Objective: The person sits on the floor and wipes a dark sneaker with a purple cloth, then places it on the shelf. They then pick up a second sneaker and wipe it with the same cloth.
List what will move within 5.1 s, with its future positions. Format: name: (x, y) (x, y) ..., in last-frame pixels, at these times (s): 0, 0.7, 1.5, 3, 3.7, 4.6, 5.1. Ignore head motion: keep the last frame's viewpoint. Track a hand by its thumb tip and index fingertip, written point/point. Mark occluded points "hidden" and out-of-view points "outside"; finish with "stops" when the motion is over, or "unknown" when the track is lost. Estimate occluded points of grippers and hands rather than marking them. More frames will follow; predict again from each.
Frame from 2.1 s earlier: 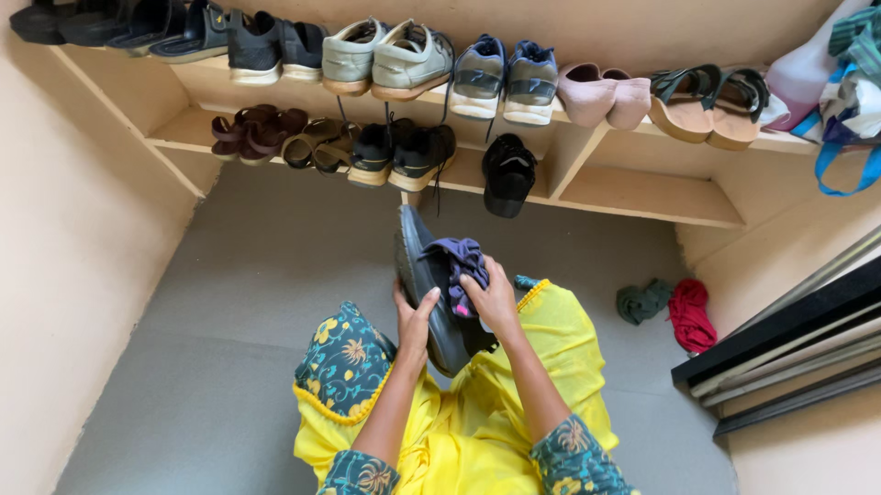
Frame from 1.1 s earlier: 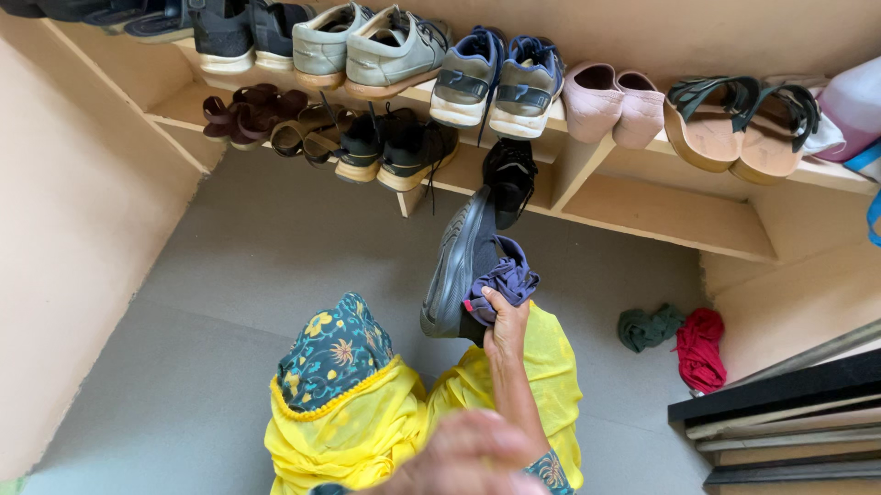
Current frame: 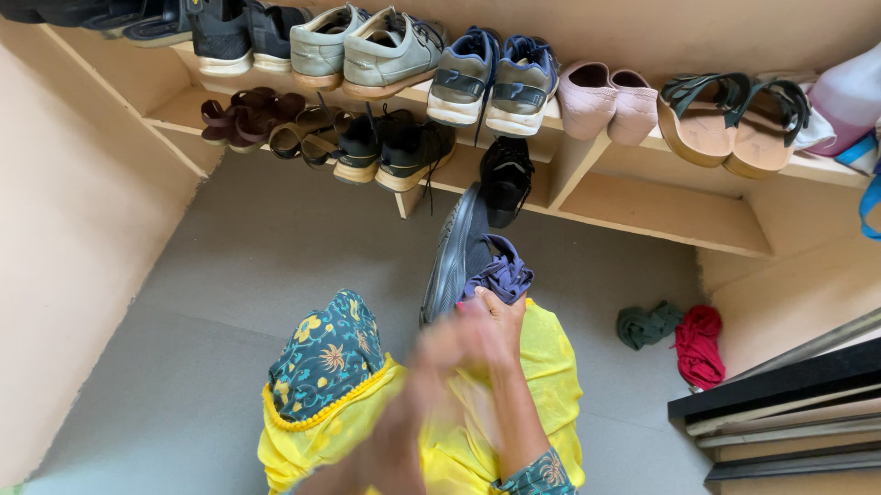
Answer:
dark sneaker with gray sole: (457, 264) (412, 254) (414, 275) (398, 255) (390, 249) (415, 257) (390, 257)
purple cloth: (500, 274) (440, 251) (445, 214) (430, 225) (427, 234) (433, 234) (393, 259)
left hand: (462, 441)/(466, 328) (403, 250)/(383, 223) (398, 259)/(412, 242) (369, 242)/(407, 246) (357, 238)/(392, 236) (397, 247)/(404, 251) (379, 240)/(410, 248)
right hand: (480, 288)/(503, 268) (442, 276)/(456, 243) (445, 225)/(458, 197) (434, 229)/(428, 214) (417, 229)/(421, 209) (437, 249)/(438, 224) (407, 273)/(401, 246)

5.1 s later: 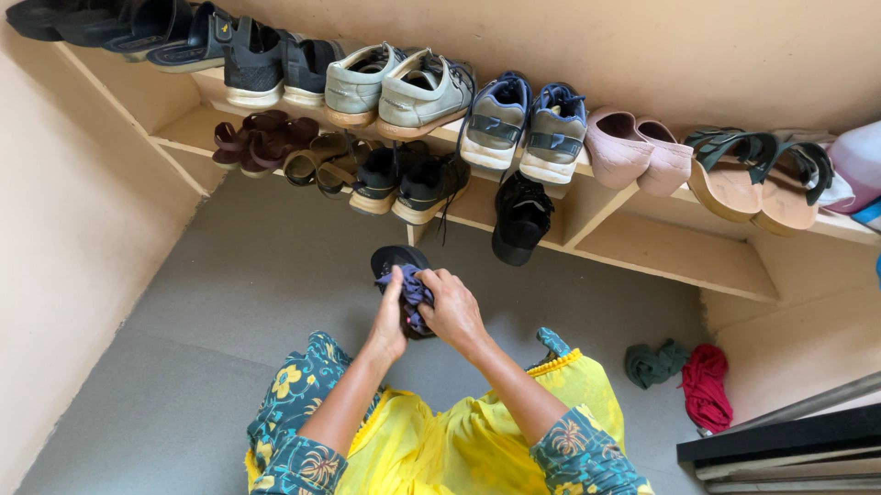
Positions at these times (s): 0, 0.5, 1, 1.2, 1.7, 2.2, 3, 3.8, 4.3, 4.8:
dark sneaker with gray sole: (403, 286) (426, 298) (407, 292) (414, 298) (409, 278) (406, 274) (385, 267) (408, 292) (431, 330) (420, 331)
purple cloth: (410, 292) (429, 276) (397, 282) (412, 272) (390, 272) (392, 272) (391, 288) (438, 256) (445, 260) (425, 284)
left hand: (393, 270)/(423, 276) (424, 283)/(434, 277) (376, 268)/(401, 268) (399, 272)/(420, 273) (356, 265)/(387, 258) (360, 267)/(387, 260) (345, 264)/(369, 257) (384, 292)/(406, 283) (412, 340)/(426, 333) (412, 329)/(417, 329)
right hand: (424, 306)/(418, 279) (438, 282)/(436, 256) (404, 311)/(399, 278) (420, 290)/(419, 258) (406, 307)/(399, 276) (403, 307)/(389, 283) (427, 303)/(418, 285) (448, 277)/(439, 250) (464, 272)/(460, 247) (433, 294)/(442, 273)

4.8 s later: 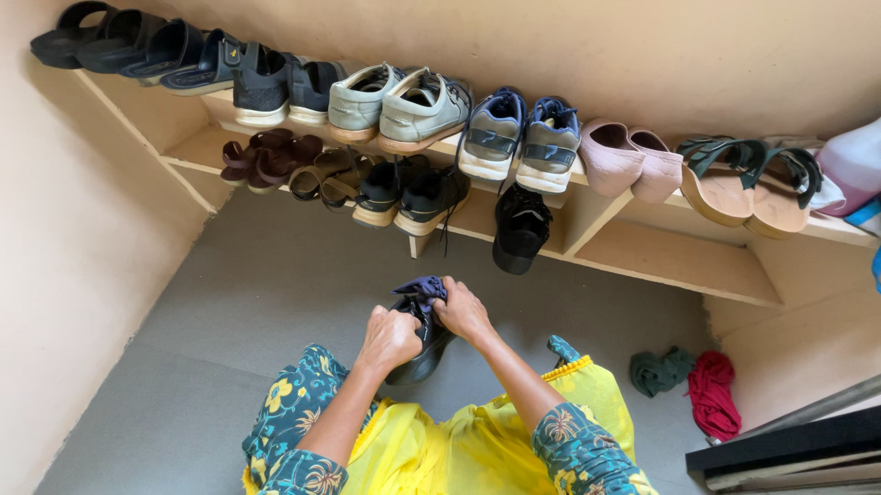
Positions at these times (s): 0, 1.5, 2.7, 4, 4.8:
dark sneaker with gray sole: (418, 338) (409, 292) (424, 315) (426, 313) (370, 266)
purple cloth: (424, 292) (449, 262) (419, 270) (455, 241) (422, 349)
left hand: (410, 336)/(416, 335) (374, 290)/(380, 276) (409, 324)/(412, 287) (413, 315)/(420, 288) (351, 283)/(350, 260)
right hand: (432, 301)/(441, 281) (458, 281)/(456, 254) (430, 285)/(432, 266) (459, 270)/(460, 247) (422, 305)/(406, 303)

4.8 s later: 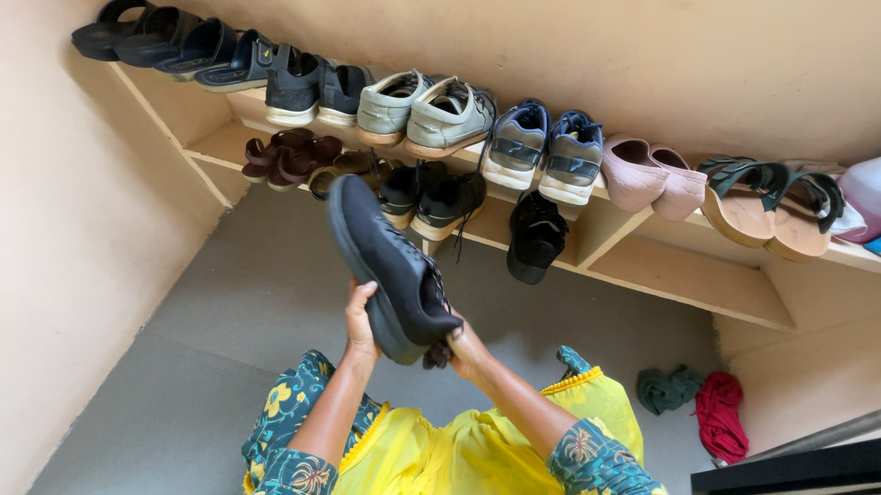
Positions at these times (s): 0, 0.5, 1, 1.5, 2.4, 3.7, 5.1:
dark sneaker with gray sole: (391, 269) (367, 257) (384, 263) (369, 261) (380, 258) (461, 326) (408, 268)
purple cloth: (439, 353) (447, 320) (464, 309) (451, 286) (406, 290) (492, 248) (460, 291)
left hand: (371, 285)/(370, 263) (364, 289)/(349, 257) (380, 291)/(379, 271) (358, 280)/(373, 263) (368, 274)/(386, 269) (463, 338)/(445, 289) (389, 282)/(390, 264)
right hand: (441, 310)/(425, 307) (472, 281)/(440, 289) (452, 308)/(453, 278) (431, 309)/(444, 279) (412, 339)/(396, 316) (489, 259)/(498, 245) (456, 282)/(443, 276)

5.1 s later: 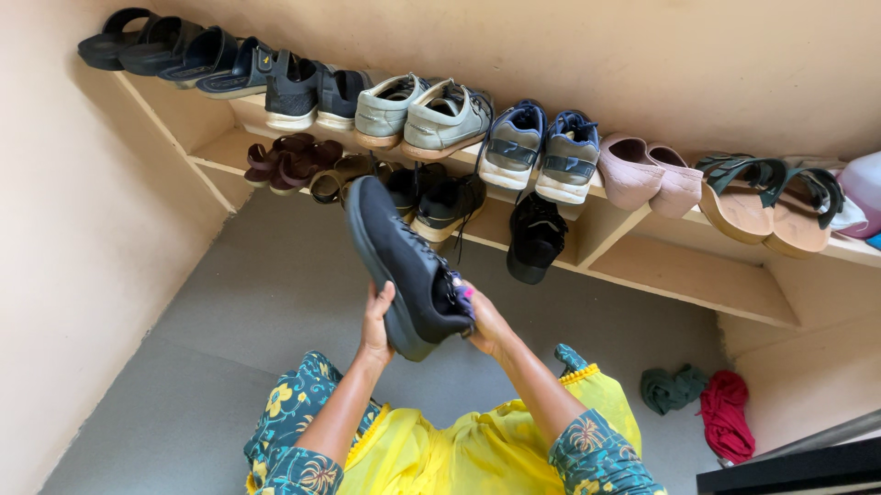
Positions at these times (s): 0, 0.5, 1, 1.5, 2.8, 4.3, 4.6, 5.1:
dark sneaker with gray sole: (407, 269) (414, 267) (430, 275) (410, 314) (418, 339) (426, 353) stops
purple cloth: (460, 292) (450, 318) (466, 310) (444, 327) (428, 296) (437, 310) (443, 305) (444, 310)
left hand: (389, 284)/(390, 266) (396, 288)/(398, 268) (408, 292)/(394, 264) (412, 330)/(411, 279) (412, 309)/(413, 280) (414, 324)/(423, 290) (434, 319)/(431, 299) (438, 327)/(427, 296)
right hand: (456, 282)/(443, 277) (439, 312)/(435, 306) (462, 302)/(462, 299) (443, 326)/(448, 312) (422, 314)/(430, 300) (433, 334)/(436, 304) (435, 325)/(439, 299) (436, 326)/(441, 299)

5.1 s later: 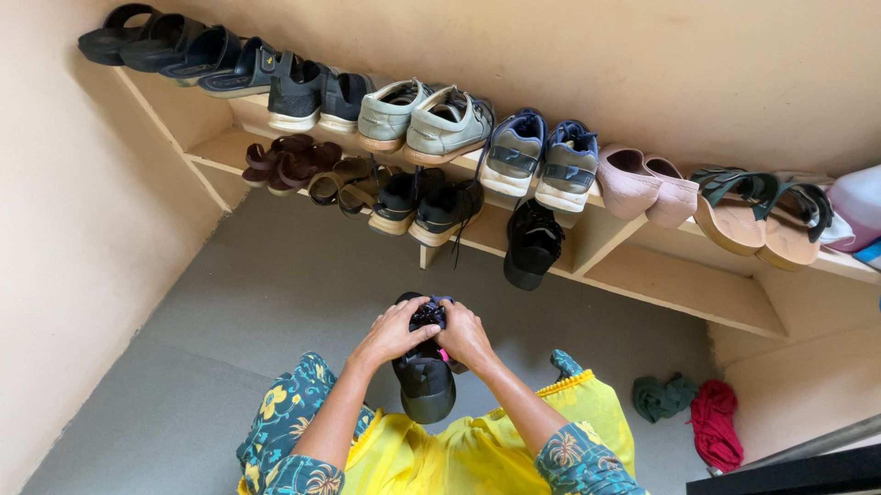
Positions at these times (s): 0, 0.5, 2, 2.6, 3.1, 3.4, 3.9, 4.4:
dark sneaker with gray sole: (423, 357) (430, 357) (440, 360) (438, 358) (430, 356) (420, 354) (426, 348) (425, 342)
purple cloth: (442, 312) (440, 309) (445, 310) (443, 309) (434, 304) (426, 302) (462, 278) (458, 279)
left hand: (435, 329)/(424, 298) (426, 326)/(423, 308) (444, 322)/(441, 328) (442, 337)/(439, 337) (428, 327)/(425, 322) (418, 315)/(412, 309) (421, 313)/(414, 306) (417, 305)/(411, 307)
right hand: (434, 328)/(439, 301) (439, 332)/(442, 303) (446, 323)/(453, 300) (447, 321)/(452, 306) (434, 319)/(441, 308) (429, 320)/(432, 309) (462, 282)/(467, 275) (455, 286)/(458, 281)

